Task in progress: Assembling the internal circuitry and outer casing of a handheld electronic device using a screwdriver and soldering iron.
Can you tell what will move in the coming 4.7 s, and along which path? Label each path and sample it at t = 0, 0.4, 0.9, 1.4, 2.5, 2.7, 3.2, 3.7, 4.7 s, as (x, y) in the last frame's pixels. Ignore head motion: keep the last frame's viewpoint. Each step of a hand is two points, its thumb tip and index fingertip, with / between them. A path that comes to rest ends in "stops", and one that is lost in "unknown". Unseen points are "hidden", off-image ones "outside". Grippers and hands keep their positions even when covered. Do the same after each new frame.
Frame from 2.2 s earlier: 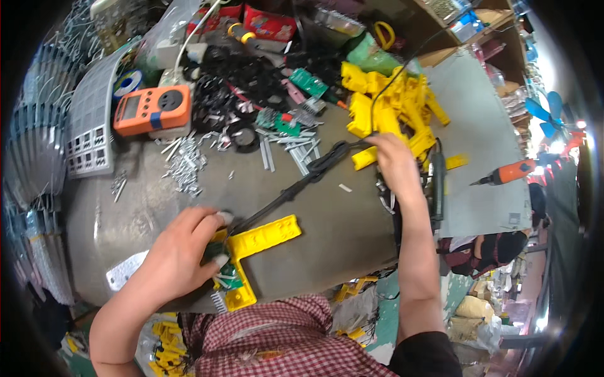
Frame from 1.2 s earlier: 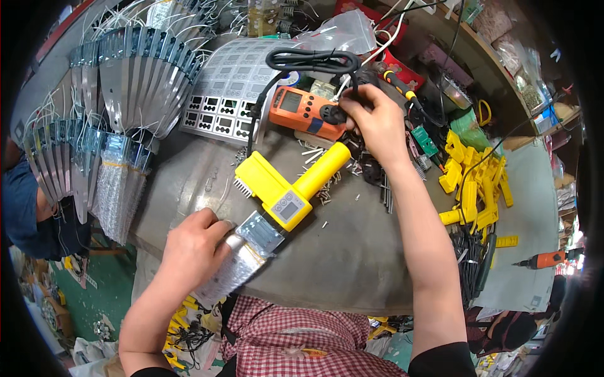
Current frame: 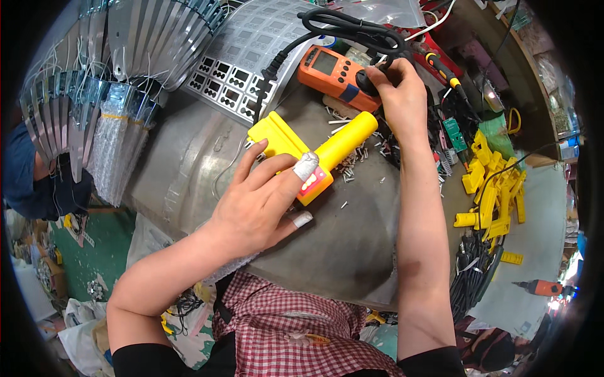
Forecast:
yellow handheld welder with metal heating plate: (297, 170) (297, 169) (297, 169) (298, 169) (319, 216) (325, 244) (339, 249) (334, 242) (340, 243)
bundled black power cord: (351, 31) (348, 30) (348, 30) (346, 40) (497, 195) (458, 288) (426, 300) stops
left hand: (300, 217)/(310, 162) (296, 218)/(306, 165) (297, 216)/(309, 164) (298, 218)/(305, 168) (259, 244)/(266, 217) (270, 255)/(289, 243) (321, 286)/(362, 210) (316, 285)/(353, 204) (318, 288)/(352, 252)
right hand: (367, 70)/(383, 71) (366, 68)/(382, 72) (366, 69)/(381, 72) (364, 75)/(380, 78) (497, 212)/(508, 194) (482, 292)/(490, 279) (341, 277)/(346, 261) (330, 269)/(337, 248) (333, 284)/(335, 269)

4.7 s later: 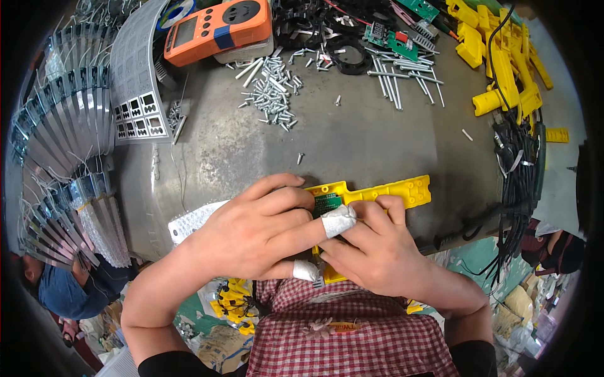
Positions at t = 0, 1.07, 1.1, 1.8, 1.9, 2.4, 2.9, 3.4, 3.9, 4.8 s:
yellow handheld welder with metal heating plate: (321, 205) (316, 225) (321, 223) (326, 215) (324, 213) (299, 214) (304, 210) (308, 212) (296, 210) (319, 216)
bundled black power cord: (477, 226) (393, 252) (404, 252) (507, 194) (513, 194) (464, 222) stops
yellow plastic casing cover: (500, 92) (500, 92) (500, 92) (500, 92) (500, 92) (494, 92) (431, 138) (503, 200) (424, 246) (361, 225)
left hand: (312, 271)/(335, 214) (310, 270)/(316, 172) (311, 270)/(321, 177) (342, 227)/(382, 201) (342, 229)/(383, 203) (352, 257)/(360, 221) (375, 260)/(390, 224) (380, 260)/(392, 227) (354, 268)/(366, 233) (331, 287)/(322, 257)
right hand: (335, 256)/(329, 238) (395, 252)/(396, 232) (416, 258)/(419, 236) (444, 197)/(435, 181) (449, 193)/(435, 182) (497, 92)/(497, 84) (439, 153)/(412, 139) (514, 186)/(481, 136) (401, 243)/(406, 174) (345, 241)/(342, 177)

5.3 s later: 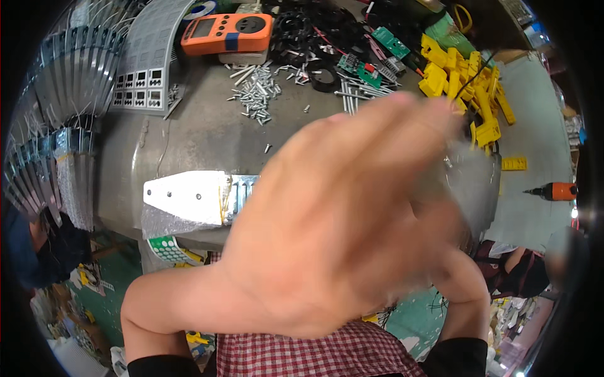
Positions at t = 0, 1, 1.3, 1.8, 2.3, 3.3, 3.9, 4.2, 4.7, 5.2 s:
yellow handheld welder with metal heating plate: (226, 200) (262, 195) (264, 200) (262, 200) (233, 200) (282, 204) (265, 197) (268, 194) (273, 198) (278, 203)
yellow plastic casing cover: (290, 206) (291, 200) (292, 208) (290, 208) (282, 212) (303, 215) (288, 198) (287, 204) (294, 205) (298, 209)
few short silver screws: hidden (292, 97) (312, 265) (320, 213) hidden hidden hidden hidden hidden hidden
long silver screw: hidden hidden hidden hidden hidden hidden hidden (362, 105) (361, 87) (315, 224)
long silver screw: hidden hidden hidden hidden hidden hidden hidden hidden (343, 106) (306, 175)
left hand: (395, 279)/(443, 153) (284, 267)/(289, 249) (270, 289)/(281, 271) (268, 275)/(270, 269) (296, 220)/(290, 165) (322, 186)/(332, 172) (353, 221)/(367, 189) (348, 209)/(351, 182) (332, 104)/(339, 91) (303, 160)/(317, 148)
right hand: (339, 218)/(349, 196) (296, 96)/(291, 91) (316, 268)/(316, 263) (318, 219)/(314, 202) (308, 162)/(297, 152) (364, 183)/(362, 173) (362, 222)/(362, 214) (373, 116)/(374, 114) (360, 100)/(361, 90) (332, 235)/(333, 223)

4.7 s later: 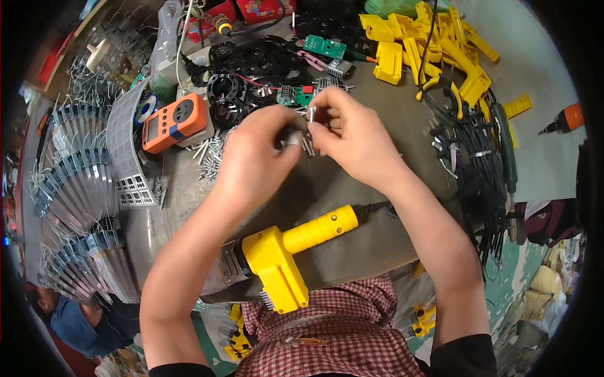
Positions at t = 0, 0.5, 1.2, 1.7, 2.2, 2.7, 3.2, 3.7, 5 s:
yellow handheld welder with metal heating plate: (260, 254) (266, 258) (276, 262) (278, 253) (266, 258) (263, 257) (268, 252) (266, 253) (265, 240)
yellow plastic casing cover: (281, 256) (286, 259) (296, 261) (296, 255) (298, 263) (294, 257) (291, 249) (287, 248) (316, 237)
dark green electric screwdriver: (504, 143) (504, 143) (504, 143) (503, 141) (503, 180) (417, 236) (423, 256) (397, 269) outside
long silver screw: (312, 115) (315, 263) hidden hidden hidden hidden hidden hidden hidden
long silver screw: (304, 141) (281, 229) hidden hidden hidden hidden hidden hidden hidden
left hand: (291, 144)/(293, 129) (275, 215)/(284, 200) (286, 238)/(302, 226) (299, 257)/(298, 228) (318, 254)/(326, 216) (329, 254)/(329, 220) (337, 251)/(337, 220) (333, 251)/(336, 225) (306, 259)/(301, 196)
right hand: (317, 129)/(314, 118) (336, 268)/(332, 258) (301, 276)/(300, 268) (503, 173)/(513, 162) (491, 247)/(472, 121) (359, 284)/(390, 207) (355, 271)/(418, 139) (366, 318)/(377, 207) outside/(292, 324)

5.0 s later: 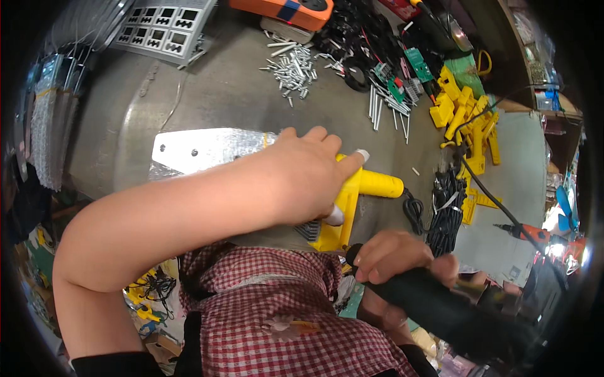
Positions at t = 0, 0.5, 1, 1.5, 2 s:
yellow plastic casing cover: (347, 196) (346, 193) (344, 192) (340, 188) (335, 193)
dark green electric screwdriver: (448, 311) (440, 334) (421, 315) (509, 277) (475, 122)
left hand: (328, 213)/(353, 153) (331, 214)/(350, 150) (324, 213)/(325, 163) (325, 216)/(317, 162) (325, 221)/(320, 157)
right hand: (385, 339)/(462, 254) (404, 356)/(403, 317) (366, 342)/(428, 273) (447, 344)/(544, 186) (428, 195)/(445, 82)

